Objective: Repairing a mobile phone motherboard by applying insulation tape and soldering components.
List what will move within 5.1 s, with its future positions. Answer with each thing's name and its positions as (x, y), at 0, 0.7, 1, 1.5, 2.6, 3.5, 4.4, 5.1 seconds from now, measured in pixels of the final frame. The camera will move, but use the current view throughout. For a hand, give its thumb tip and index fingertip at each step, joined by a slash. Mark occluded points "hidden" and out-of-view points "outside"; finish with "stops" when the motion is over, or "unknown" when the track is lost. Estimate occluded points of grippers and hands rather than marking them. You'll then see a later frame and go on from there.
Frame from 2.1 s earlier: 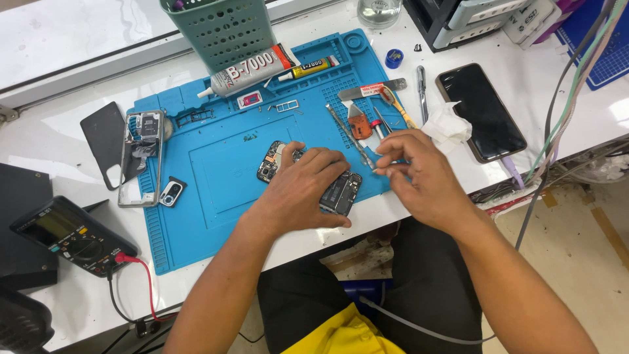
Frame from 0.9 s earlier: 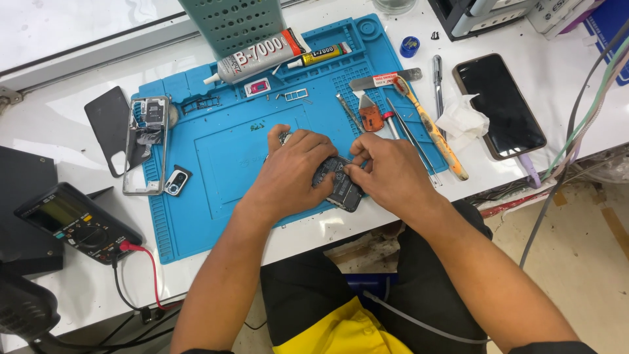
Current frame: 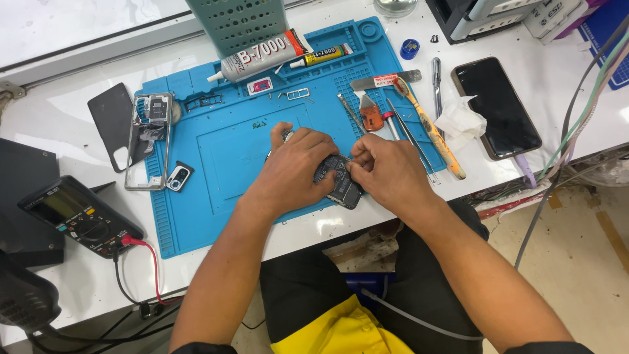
left hand: (334, 175)/(335, 156) (333, 175)/(335, 156) (334, 175)/(337, 155) (336, 176)/(341, 170) (342, 172)/(342, 168) (336, 151)/(335, 149) (339, 171)/(340, 165) (357, 169)/(355, 167)
right hand: (355, 165)/(354, 156) (349, 169)/(347, 166) (352, 168)/(355, 165) (356, 167)/(361, 171) (404, 177)/(406, 186) (440, 187)/(430, 199) (432, 214)/(420, 203) (446, 232)/(440, 242)

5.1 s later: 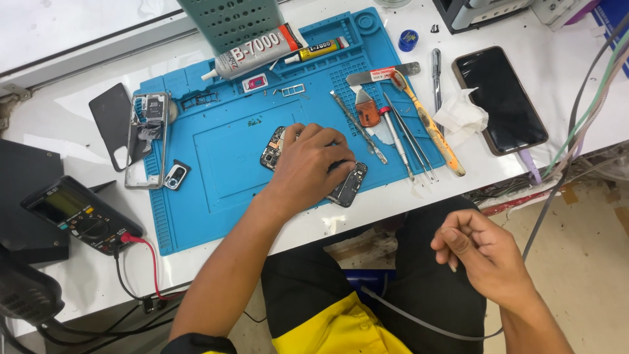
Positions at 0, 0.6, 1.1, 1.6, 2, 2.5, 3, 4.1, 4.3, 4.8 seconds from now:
opened phone with exposed motherboard: (314, 166) (313, 167) (314, 166) (314, 166) (314, 166) (314, 166) (315, 165) (319, 162) (320, 163) (326, 161)
right hand: (444, 228)/(439, 238) (450, 240)/(449, 240) (483, 240)/(484, 235) (503, 244)/(496, 241) (518, 237)/(509, 250) (501, 243)/(492, 246) (504, 241)/(499, 258) unknown

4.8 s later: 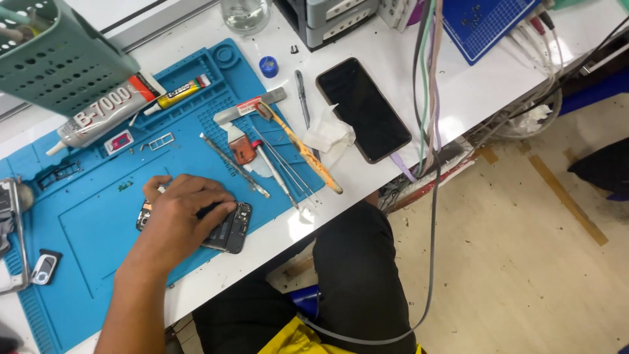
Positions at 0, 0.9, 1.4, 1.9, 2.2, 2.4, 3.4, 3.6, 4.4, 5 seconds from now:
soldering iron with green grip: hidden (397, 162) (360, 193) (357, 199) (318, 194) (304, 185) (282, 197) (283, 194) (283, 178) (283, 178)

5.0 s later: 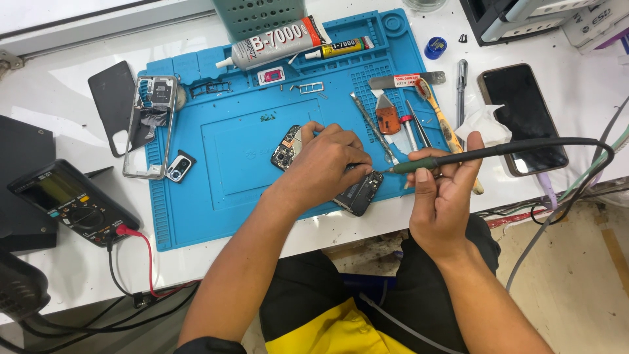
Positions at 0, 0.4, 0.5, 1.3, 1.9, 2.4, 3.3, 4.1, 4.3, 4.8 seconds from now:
right hand: (426, 170)/(474, 133) (425, 170)/(471, 132) (425, 170)/(471, 133) (424, 169)/(466, 132) (424, 169)/(458, 134) (425, 170)/(460, 134) stops

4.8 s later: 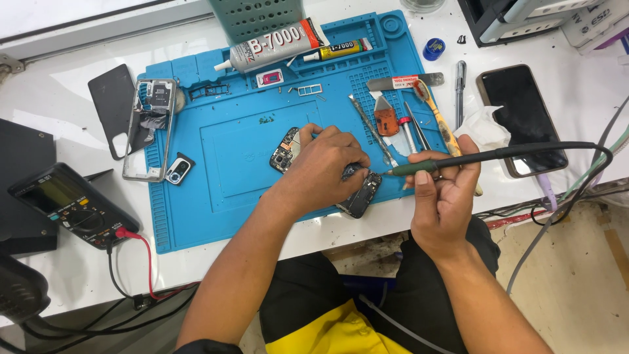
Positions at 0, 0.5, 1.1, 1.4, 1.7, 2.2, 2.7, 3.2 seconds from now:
left hand: (364, 172)/(364, 168) (364, 169)/(365, 167) (366, 167)/(365, 165) (366, 167)/(365, 165) (366, 166)/(369, 157) stops

